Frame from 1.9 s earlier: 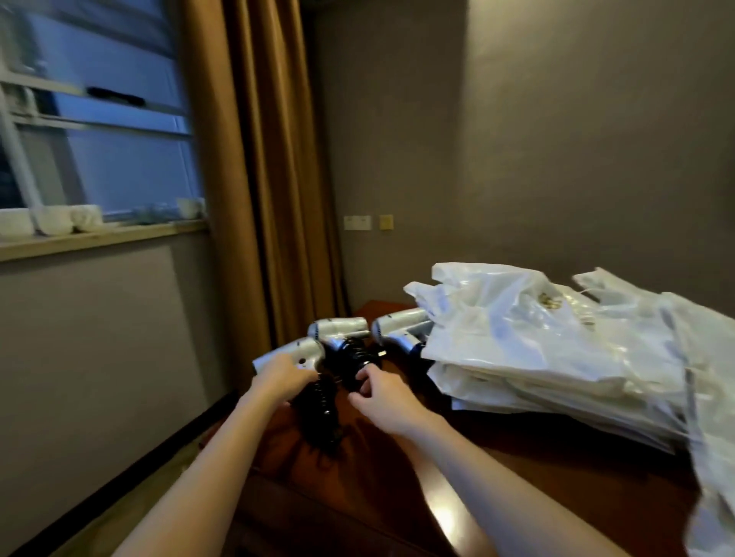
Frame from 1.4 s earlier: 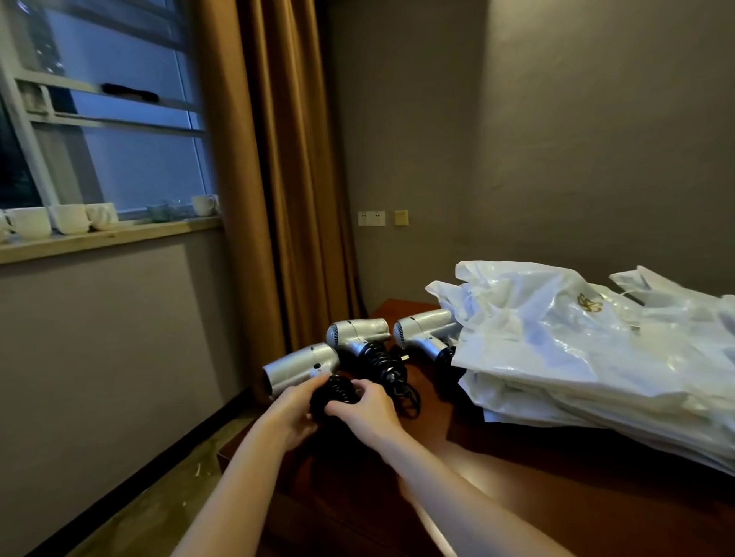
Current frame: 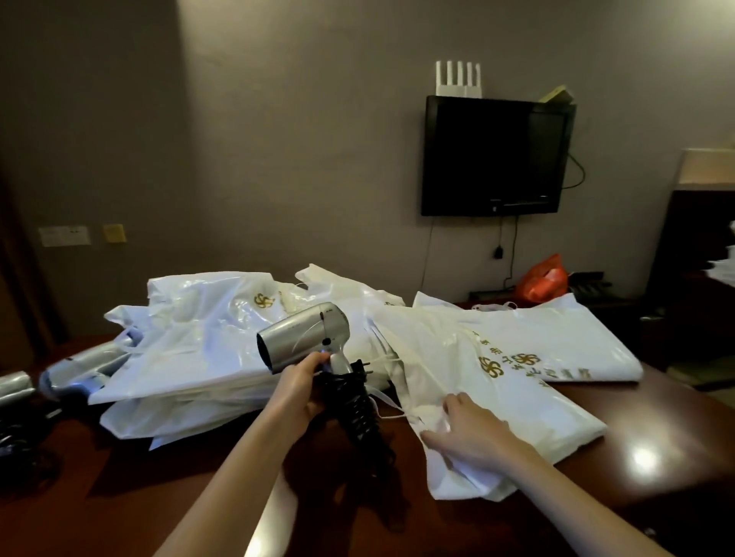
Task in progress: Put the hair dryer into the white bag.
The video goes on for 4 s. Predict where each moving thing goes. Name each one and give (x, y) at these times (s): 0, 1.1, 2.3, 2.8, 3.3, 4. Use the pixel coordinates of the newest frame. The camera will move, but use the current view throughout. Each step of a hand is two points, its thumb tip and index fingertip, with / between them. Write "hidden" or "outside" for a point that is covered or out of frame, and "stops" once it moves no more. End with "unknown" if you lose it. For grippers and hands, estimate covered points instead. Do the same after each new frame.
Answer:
silver hair dryer with black cord: (328, 362) (441, 355) hidden hidden hidden hidden
white plastic bag with gold logo: (482, 396) (520, 400) (536, 419) (534, 414) (465, 339) (283, 309)
left hand: (329, 355)/(337, 362) (457, 357)/(454, 355) (450, 392)/(432, 390) (468, 408)/(463, 403) (427, 313)/(428, 314) (245, 263)/(213, 233)
right hand: (420, 430)/(442, 405) (532, 340)/(533, 367) (479, 441)/(457, 433) (526, 384)/(525, 388) (476, 331)/(486, 324) (294, 293)/(317, 273)

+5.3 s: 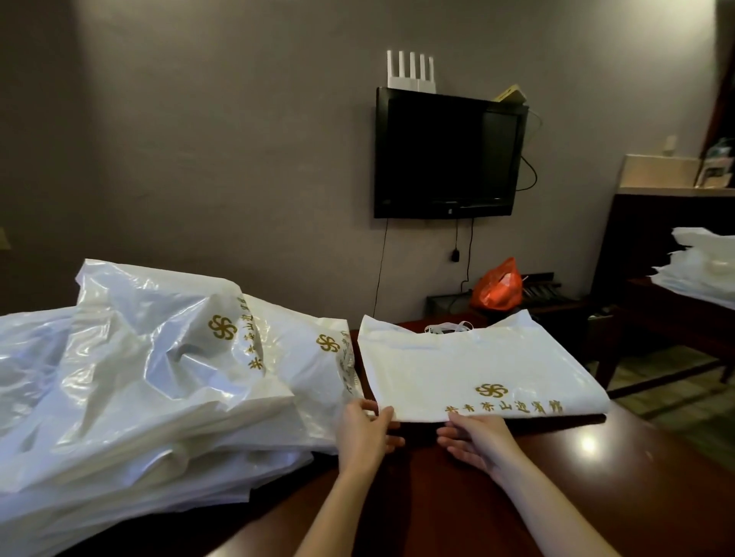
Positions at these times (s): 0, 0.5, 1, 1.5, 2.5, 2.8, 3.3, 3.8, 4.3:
white plastic bag with gold logo: (477, 370) (451, 360) (453, 364) (490, 413) (360, 362) outside (463, 511) (318, 552) (318, 552)
left hand: (387, 406)/(378, 406) (394, 407)/(398, 413) (394, 401)/(390, 405) (409, 428)/(401, 399) (194, 325)/(234, 325) (215, 520)/(219, 468) outside/(352, 536) outside outside
right hand: (446, 416)/(443, 429) (438, 405)/(431, 412) (431, 432)/(432, 435) (498, 418)/(496, 405) (453, 305)/(426, 287) (430, 476)/(428, 468) (391, 530)/(396, 480) outside outside

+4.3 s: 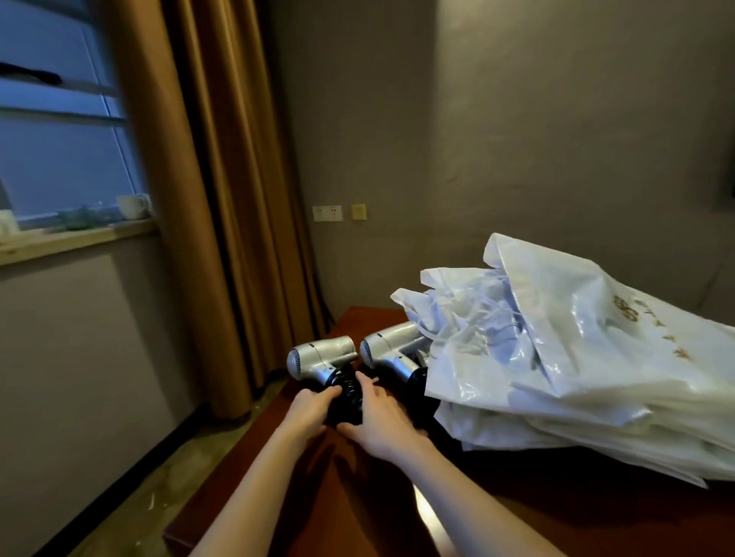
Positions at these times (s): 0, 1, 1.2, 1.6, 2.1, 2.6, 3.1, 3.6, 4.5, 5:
silver hair dryer with black cord: (331, 370) (381, 373) (431, 364) (548, 358) (638, 402) (712, 436) (733, 462) outside outside outside
left hand: (338, 389)/(333, 397) (432, 407)/(437, 412) (502, 409)/(498, 410) (630, 397)/(627, 404) outside/(731, 444) outside outside outside outside outside
right hand: (338, 422)/(357, 368) (434, 476)/(448, 391) (485, 481)/(496, 417) (713, 438)/(652, 443) outside outside outside outside outside outside

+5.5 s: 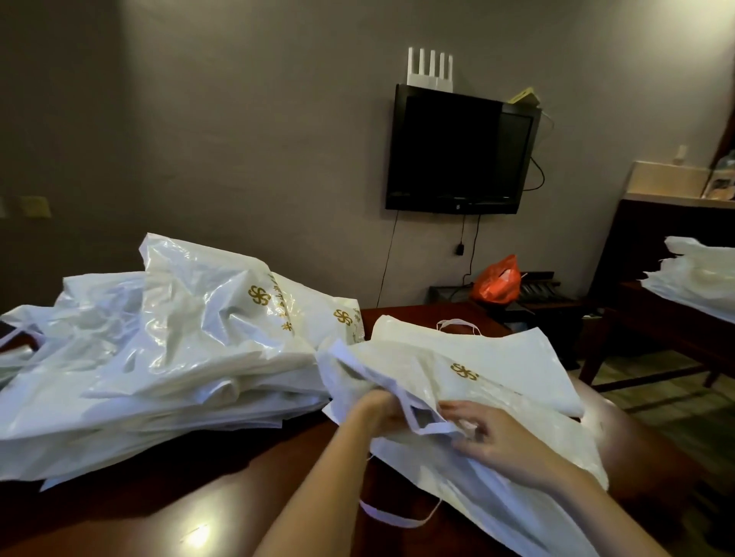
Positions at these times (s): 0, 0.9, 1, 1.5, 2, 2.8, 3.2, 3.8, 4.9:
white plastic bag with gold logo: (471, 425) (475, 456) (468, 460) (459, 439) (397, 447) outside outside outside outside
left hand: (404, 404)/(410, 396) (397, 448)/(392, 437) (378, 434)/(379, 424) (424, 433)/(415, 423) (370, 438)/(378, 412) outside outside outside outside
right hand: (439, 436)/(426, 411) (444, 427)/(431, 420) (453, 426)/(443, 410) (466, 415)/(485, 405) (400, 450)/(407, 414) outside outside outside (82, 448)/(79, 437)

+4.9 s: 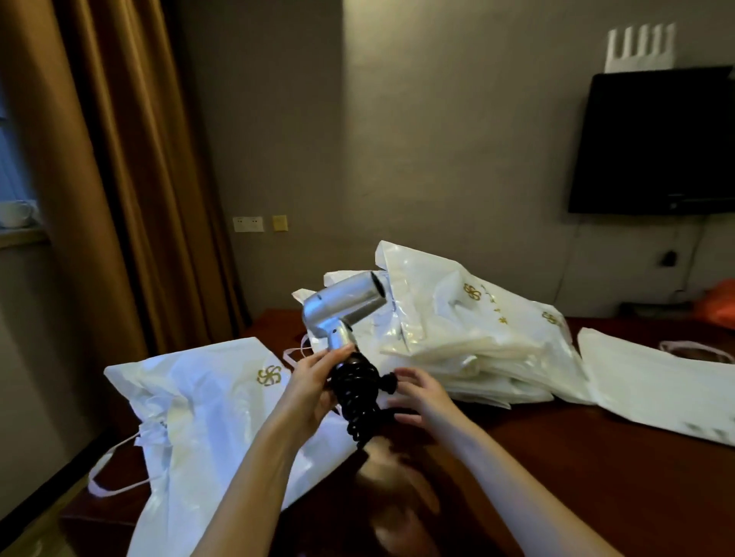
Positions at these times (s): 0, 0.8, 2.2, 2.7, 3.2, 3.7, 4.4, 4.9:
silver hair dryer with black cord: (346, 336) (492, 398) (478, 422) (478, 422) (478, 422) (478, 422) (513, 418) (588, 411)
white plastic bag with gold logo: (666, 388) (666, 388) outside outside outside outside outside outside
left hand: (352, 349)/(359, 356) (504, 436)/(498, 428) (726, 466)/(693, 470) (683, 439)/(665, 417) (699, 451)/(690, 439) (618, 422)/(620, 420) (528, 445)/(529, 459) (633, 435)/(624, 433)
right hand: (389, 383)/(386, 375) (486, 433)/(508, 416) (700, 424)/(713, 434) outside outside/(728, 453) (637, 424)/(637, 432) (541, 467)/(539, 460) (677, 434)/(715, 432)

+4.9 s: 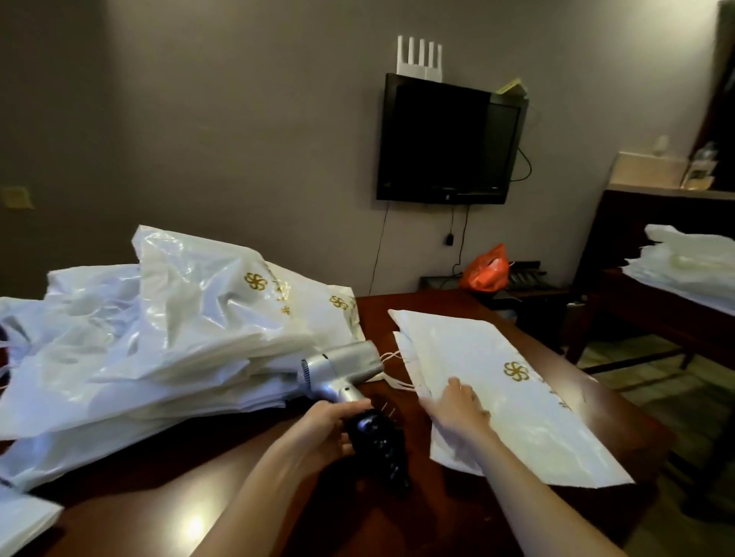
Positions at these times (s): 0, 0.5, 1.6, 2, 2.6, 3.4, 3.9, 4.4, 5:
silver hair dryer with black cord: (349, 393) (358, 376) (384, 383) (437, 374) hidden hidden hidden hidden hidden
white plastic bag with gold logo: (500, 390) (481, 379) (480, 388) (497, 400) (481, 383) (493, 392) (490, 388) (477, 391) (460, 352)
left hand: (376, 410)/(370, 410) (390, 384)/(380, 393) (402, 385)/(411, 389) (454, 372)/(451, 375) (381, 370)/(395, 375) (439, 393)/(428, 370) (432, 386)/(428, 361) (436, 405)/(430, 380) (420, 401)/(408, 384)
right hand: (420, 393)/(447, 383) (458, 409)/(461, 411) (481, 353)/(493, 372) (487, 337)/(492, 356) (431, 395)/(415, 387) (452, 400)/(438, 383) (435, 375)/(435, 392) (482, 404)/(492, 361) (423, 393)/(423, 362)

